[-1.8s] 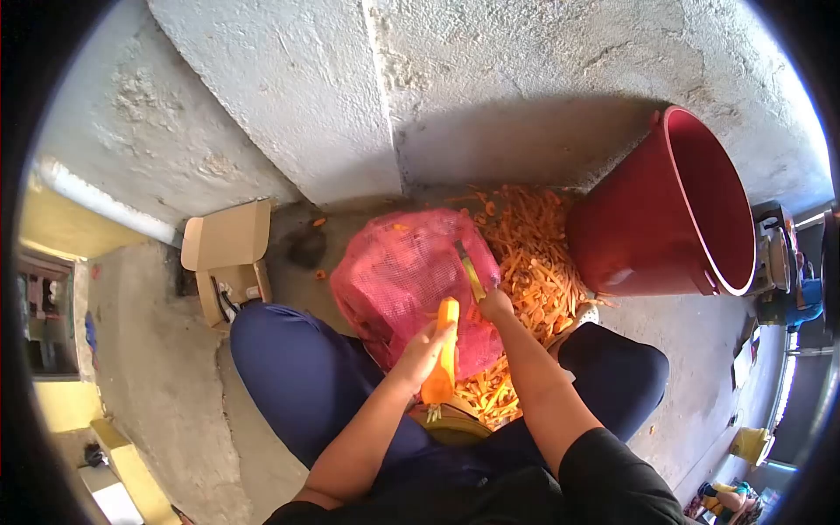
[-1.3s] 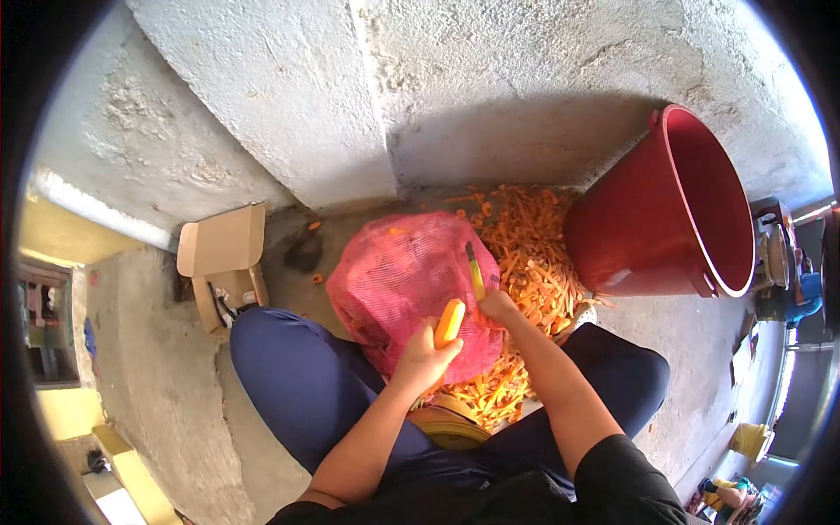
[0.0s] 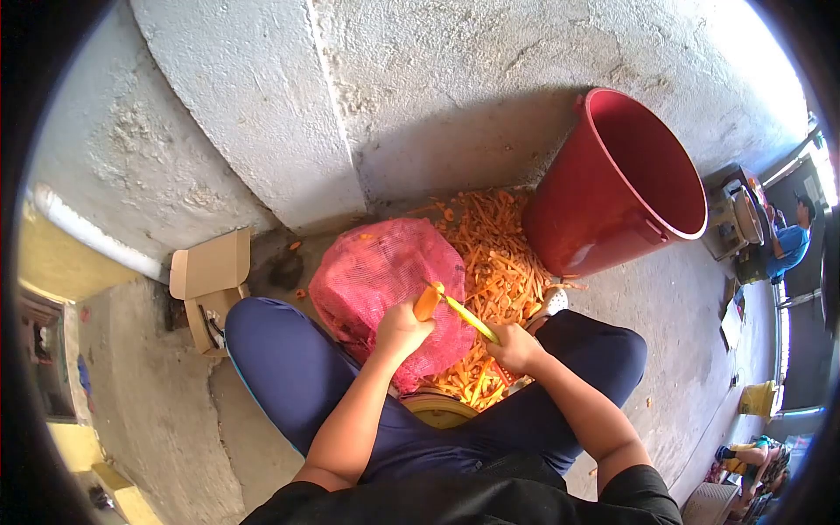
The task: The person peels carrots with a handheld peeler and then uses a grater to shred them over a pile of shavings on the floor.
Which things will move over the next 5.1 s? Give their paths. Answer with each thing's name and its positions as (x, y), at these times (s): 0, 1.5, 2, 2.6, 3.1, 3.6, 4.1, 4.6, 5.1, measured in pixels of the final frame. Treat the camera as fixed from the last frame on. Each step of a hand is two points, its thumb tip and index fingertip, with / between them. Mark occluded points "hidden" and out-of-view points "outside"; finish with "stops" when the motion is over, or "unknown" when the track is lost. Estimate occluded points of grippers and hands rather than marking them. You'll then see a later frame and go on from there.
peeled carrot: (425, 303) (440, 312) (443, 304) (420, 288) stops
yellow utility knife: (467, 316) (479, 292) (518, 259) (462, 305) (458, 298) (462, 300) (466, 298) (459, 306) (472, 289)
orange plastic peeler-grater: (504, 373) (499, 351) (523, 324) (493, 360) hidden hidden hidden hidden (515, 349)
left hand: (431, 319)/(423, 304) (455, 320)/(450, 299) (426, 319)/(426, 298) (430, 312)/(416, 297) (432, 309)/(418, 294) (425, 311)/(414, 295) (420, 311)/(409, 297) (438, 298)/(428, 281) (422, 301)/(416, 282)
right hand: (486, 346)/(489, 339) (475, 332)/(454, 326) (499, 289)/(490, 299) (467, 333)/(475, 332) (473, 317)/(485, 335) (478, 315)/(492, 339) (478, 318)/(490, 333) (467, 318)/(481, 341) (493, 308)/(493, 322)

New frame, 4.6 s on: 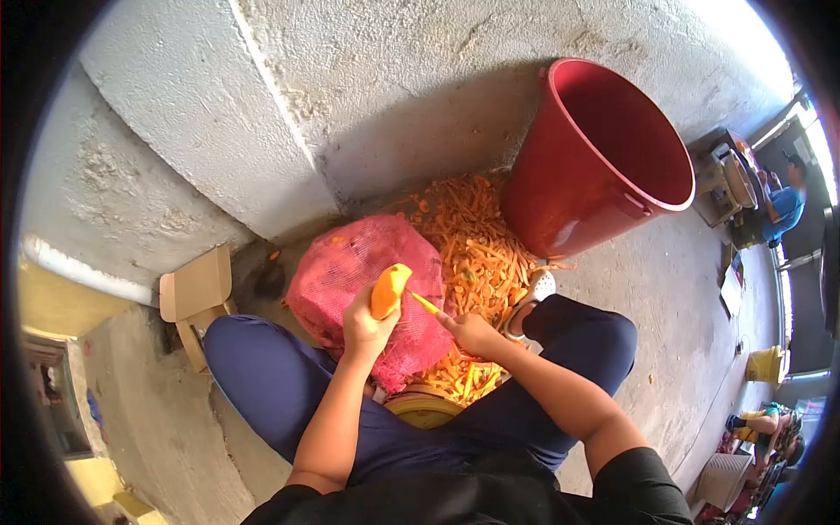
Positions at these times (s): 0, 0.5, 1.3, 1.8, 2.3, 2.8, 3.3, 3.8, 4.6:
yellow utility knife: (427, 304) (429, 289) (425, 296) (428, 291) (423, 323) (413, 288) (420, 287) (432, 276) (423, 298)
orange plastic peeler-grater: hidden (484, 348) (469, 355) hidden hidden hidden hidden (472, 334) hidden
right hand: (436, 317)/(456, 338) (454, 308)/(459, 320) (447, 315)/(459, 326) (446, 308)/(458, 327) (444, 341)/(436, 330) (442, 308)/(453, 319) (442, 307)/(454, 318) (450, 295)/(458, 311) (447, 315)/(458, 328)

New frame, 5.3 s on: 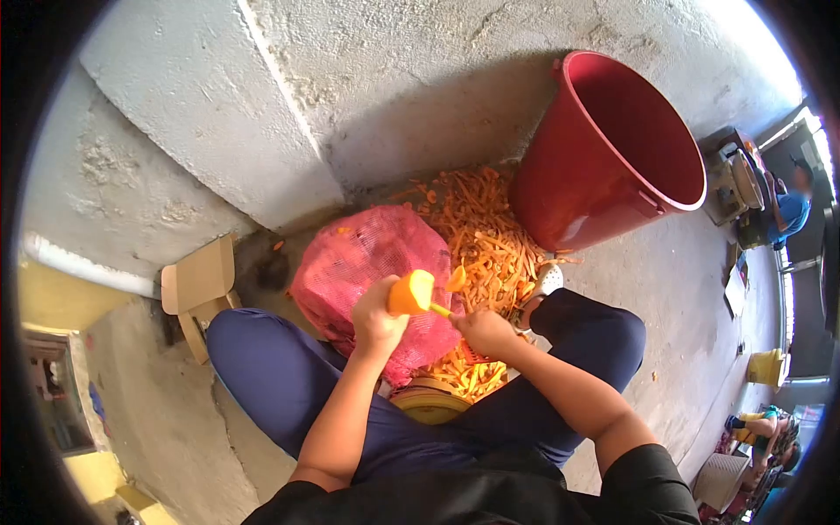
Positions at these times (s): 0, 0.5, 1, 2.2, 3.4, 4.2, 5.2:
peeled carrot: (409, 294) (414, 306) (654, 100) hidden hidden hidden hidden
yellow utility knife: (440, 310) (437, 341) (445, 323) (411, 279) (457, 252) (478, 240) (493, 249)
orange plastic peeler-grater: hidden hidden hidden (474, 297) (442, 258) (478, 239) (479, 239)
left hand: (409, 297)/(400, 282) (402, 325)/(402, 306) (609, 103)/(623, 71) (425, 268)/(419, 275) (453, 270)/(435, 243) (383, 286)/(383, 267) (400, 288)/(400, 285)
right hand: (454, 325)/(465, 329) (444, 346)/(473, 355) (452, 326)/(481, 340) (470, 233)/(445, 267) (465, 252)/(448, 258) (489, 232)/(482, 249) (493, 234)/(486, 249)

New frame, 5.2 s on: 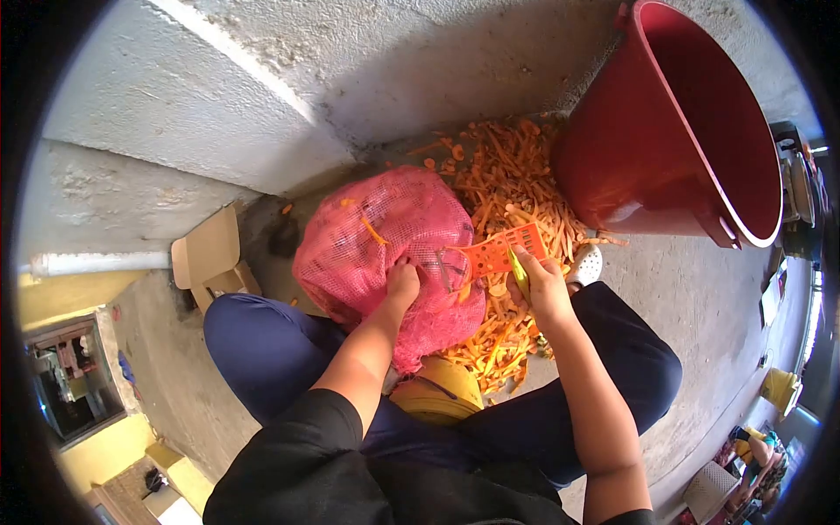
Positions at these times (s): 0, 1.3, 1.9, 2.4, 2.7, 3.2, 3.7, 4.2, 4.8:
yellow utility knife: (517, 269) (506, 274) (502, 276) (485, 258) (495, 282) (448, 360) (430, 367) (478, 310) (441, 364)
orange plastic peeler-grater: (499, 253) (490, 253) (486, 255) (497, 238) (494, 252) (435, 333) (436, 346) (460, 294) (422, 342)
thick carrot with dark stem end: hidden hidden hidden (422, 282) (421, 308) (417, 369) (420, 377) (411, 373) (412, 379)
left hand: (412, 271)/(414, 265) (423, 222)/(414, 216) (407, 218)/(398, 208) (432, 302)/(416, 281) (422, 288)/(434, 287) (400, 329)/(434, 339) (401, 338)/(434, 350) (388, 338)/(426, 354) (390, 334)/(427, 349)
right hand: (519, 249)/(508, 267) (504, 245)/(484, 253) (499, 250)/(484, 259) (497, 248)/(502, 259) (492, 259)/(487, 255) (433, 333)/(431, 320) (432, 352)/(434, 335) (478, 288)/(475, 284) (422, 339)/(422, 322)

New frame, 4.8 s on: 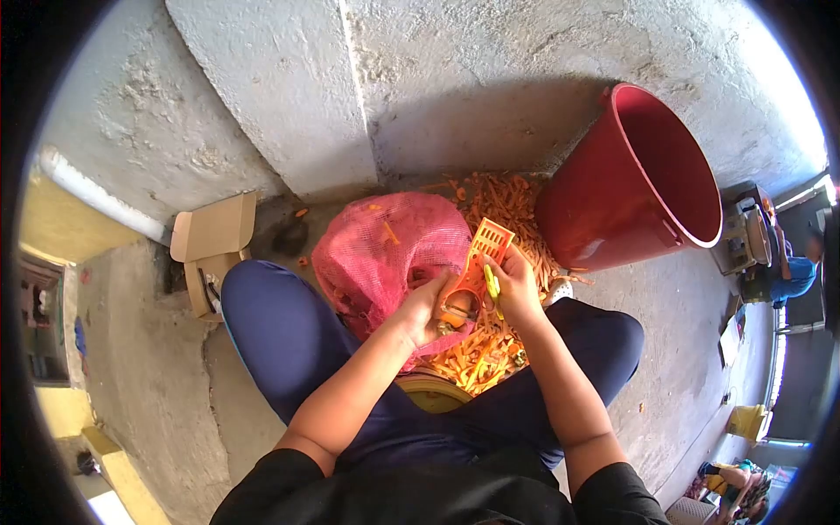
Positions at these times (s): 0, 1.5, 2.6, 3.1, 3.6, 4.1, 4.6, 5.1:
yellow utility knife: (491, 281) (477, 296) (519, 238) (479, 298) (505, 287) (497, 275) (486, 298) (543, 249)
orange plastic peeler-grater: (479, 262) (479, 264) (537, 228) (482, 265) (495, 258) (501, 251) (480, 268) (544, 231)
left hand: (446, 268)/(472, 282) (448, 271)/(473, 283) (459, 285)/(481, 305) (450, 270)/(476, 284) (453, 274)/(475, 288) (453, 277)/(473, 291) (447, 271)/(471, 281) (454, 276)/(476, 296)
right hand: (483, 255)/(480, 250) (478, 267)/(477, 257) (532, 231)/(533, 230) (479, 272)/(479, 259) (495, 258)/(495, 247) (501, 255)/(503, 253) (482, 271)/(481, 256) (544, 229)/(543, 224)

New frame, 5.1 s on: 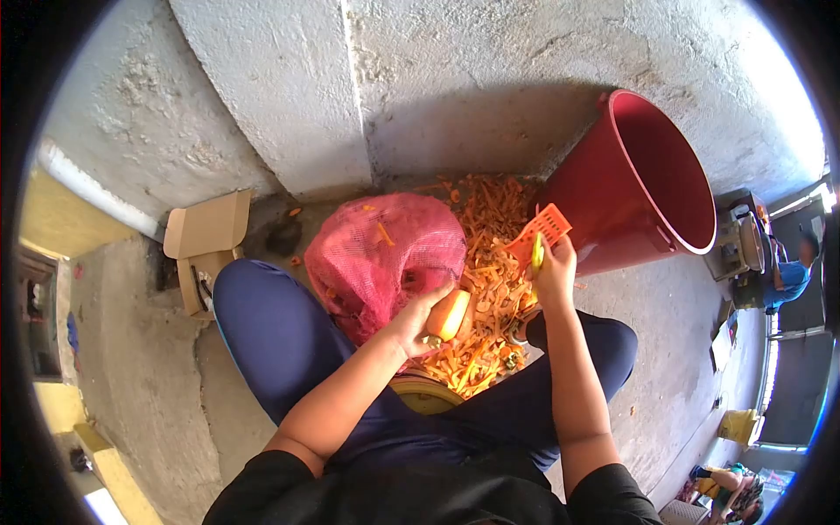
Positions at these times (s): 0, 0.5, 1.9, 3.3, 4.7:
yellow utility knife: (537, 253) (468, 307) (474, 310) (471, 297) (446, 290)
orange plastic peeler-grater: (538, 235) (476, 270) (473, 275) (482, 277) (485, 330)
thick carrot with dark stem end: (448, 315) (449, 323) (445, 318) (441, 290) (414, 268)
left hand: (448, 279)/(469, 299) (450, 277)/(473, 285) (435, 277)/(462, 289) (461, 304)/(451, 284) (427, 260)/(430, 253)
right hand: (538, 233)/(537, 229) (474, 279)/(475, 263) (473, 279)/(472, 260) (486, 283)/(489, 286) (460, 307)/(456, 311)

